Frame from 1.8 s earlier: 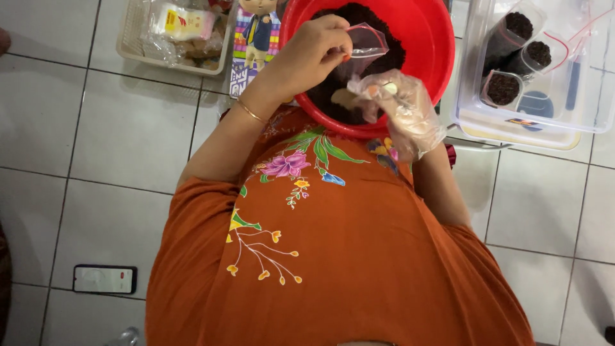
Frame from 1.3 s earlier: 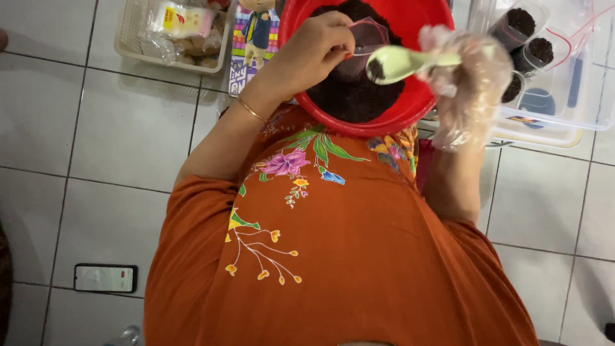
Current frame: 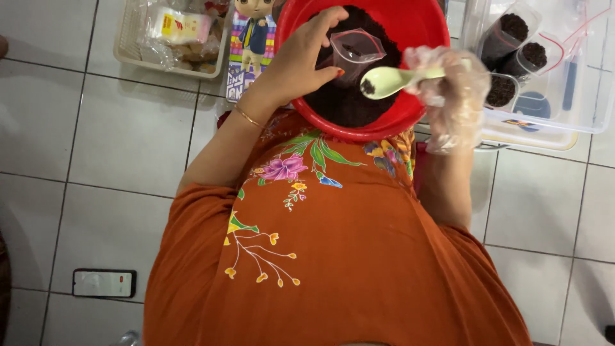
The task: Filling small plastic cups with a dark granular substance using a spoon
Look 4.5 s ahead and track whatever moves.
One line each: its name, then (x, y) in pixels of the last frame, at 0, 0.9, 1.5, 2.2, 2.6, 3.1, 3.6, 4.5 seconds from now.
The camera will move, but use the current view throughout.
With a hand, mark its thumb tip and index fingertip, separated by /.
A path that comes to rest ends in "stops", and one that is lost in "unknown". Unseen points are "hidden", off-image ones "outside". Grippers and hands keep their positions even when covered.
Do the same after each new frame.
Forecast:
pale green plastic spoon: (398, 79) (363, 98) (407, 62) (389, 80) (366, 94) (415, 29) (415, 69) (417, 50)
left hand: (339, 71)/(345, 20) (334, 94)/(356, 35) (341, 89)/(357, 36) (340, 88)/(358, 35) (340, 86)/(363, 31) (341, 87)/(364, 30) stops
right hand: (444, 60)/(435, 74) (377, 81)/(369, 86) (462, 45)/(449, 69) (411, 64)/(401, 67) (393, 73)/(387, 78) (471, 19)/(450, 31) (430, 52)/(420, 62) (479, 28)/(469, 32)

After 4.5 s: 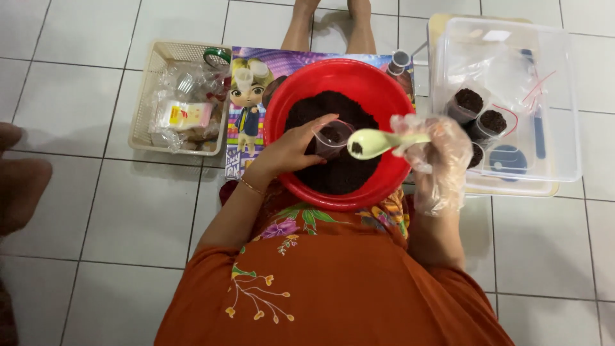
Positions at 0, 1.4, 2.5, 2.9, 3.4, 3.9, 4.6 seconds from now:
pale green plastic spoon: (382, 142) (393, 141) (367, 156) (379, 126) (371, 136) (347, 166) (356, 127)
left hand: (324, 163)/(338, 116) (327, 167)/(337, 121) (327, 168)/(336, 118) (326, 167)/(335, 120) (332, 167)/(337, 118) stops
right hand: (431, 125)/(424, 126) (438, 129)/(430, 130) (392, 136)/(386, 141) (416, 124)/(408, 121) (395, 133)/(378, 139) (367, 149)/(358, 154) (415, 155)/(388, 133)

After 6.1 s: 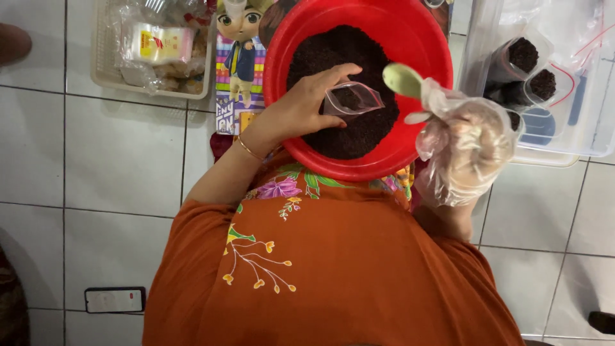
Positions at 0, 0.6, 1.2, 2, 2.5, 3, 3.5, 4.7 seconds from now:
pale green plastic spoon: (414, 86) (363, 127) (403, 114) (390, 91) (383, 79) (410, 84) (389, 58) (372, 99)
small clear plastic zip pouch: (351, 100) (339, 88) (340, 92) (337, 94) (343, 90) stops
left hand: (345, 127)/(360, 72) (338, 117)/(346, 49) (335, 121)/(349, 55) (333, 127)/(352, 61) (333, 119)/(349, 64) (334, 119)/(350, 63) (336, 119)/(349, 60) (340, 115)/(349, 59)
right hand: (458, 129)/(450, 105) (375, 121)/(369, 102) (449, 107)/(451, 96) (388, 127)/(373, 111) (408, 73)/(396, 71) (466, 80)/(452, 72) (415, 73)/(402, 61) (411, 102)/(388, 85)

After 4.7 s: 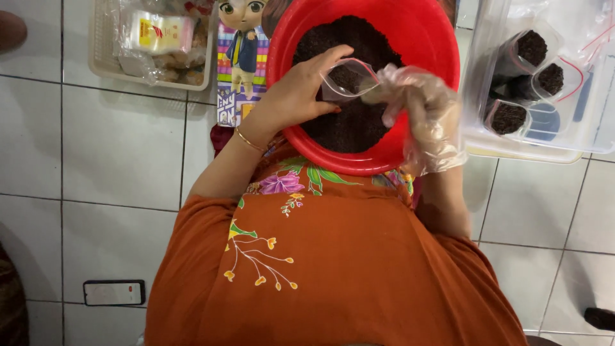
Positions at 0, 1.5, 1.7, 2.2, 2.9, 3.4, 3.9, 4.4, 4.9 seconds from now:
pale green plastic spoon: (378, 92) (391, 115) (415, 92) (396, 77) (417, 89) (381, 105) (395, 118) (401, 73) (359, 127)
right hand: (417, 96)/(394, 77) (425, 109)/(426, 98) (454, 96)/(470, 84) (428, 87)/(418, 82) (468, 93)/(474, 87) (413, 105)/(405, 98) (424, 111)/(438, 97) (445, 108)/(434, 103) (389, 125)/(378, 122)

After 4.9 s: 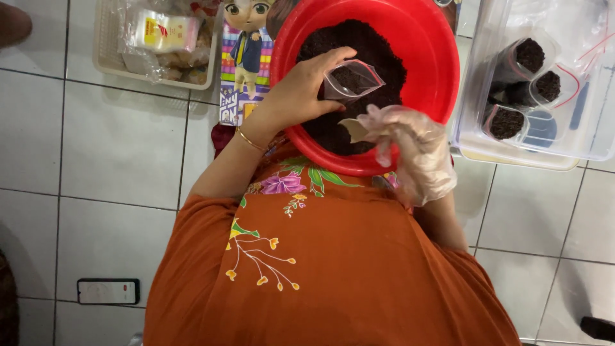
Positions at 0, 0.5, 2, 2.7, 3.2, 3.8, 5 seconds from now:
pale green plastic spoon: (362, 128) (415, 81) (421, 94) (373, 102) (394, 118) (401, 110) (401, 71)
left hand: (345, 111)/(356, 55) (345, 111)/(356, 55) (316, 80)/(316, 94) (322, 108)/(339, 47) (330, 117)/(346, 67) (334, 106)/(349, 69) (333, 113)/(350, 62)
right hand: (392, 127)/(381, 123) (460, 101)/(456, 92) (479, 97)/(482, 86) (400, 103)/(388, 99) (441, 110)/(434, 104) (435, 123)/(421, 111) (468, 111)/(466, 98)

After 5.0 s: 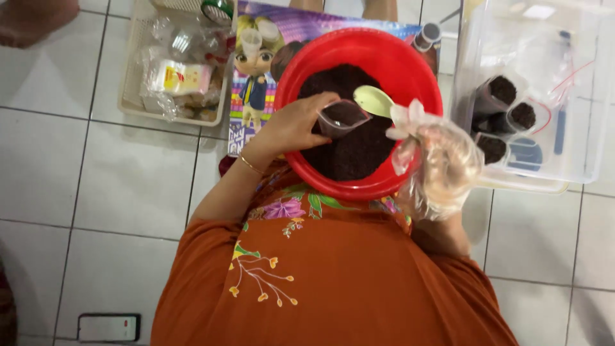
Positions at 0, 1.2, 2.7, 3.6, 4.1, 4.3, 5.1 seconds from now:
pale green plastic spoon: (384, 107) (397, 117) (368, 160) (381, 155) (362, 161) (393, 145) (368, 151)
right hand: (444, 138)/(441, 127) (449, 117)/(440, 112) (399, 144)/(392, 141) (407, 159)/(396, 155) (397, 150)/(387, 147) (438, 138)/(432, 135) (396, 154)/(387, 150)

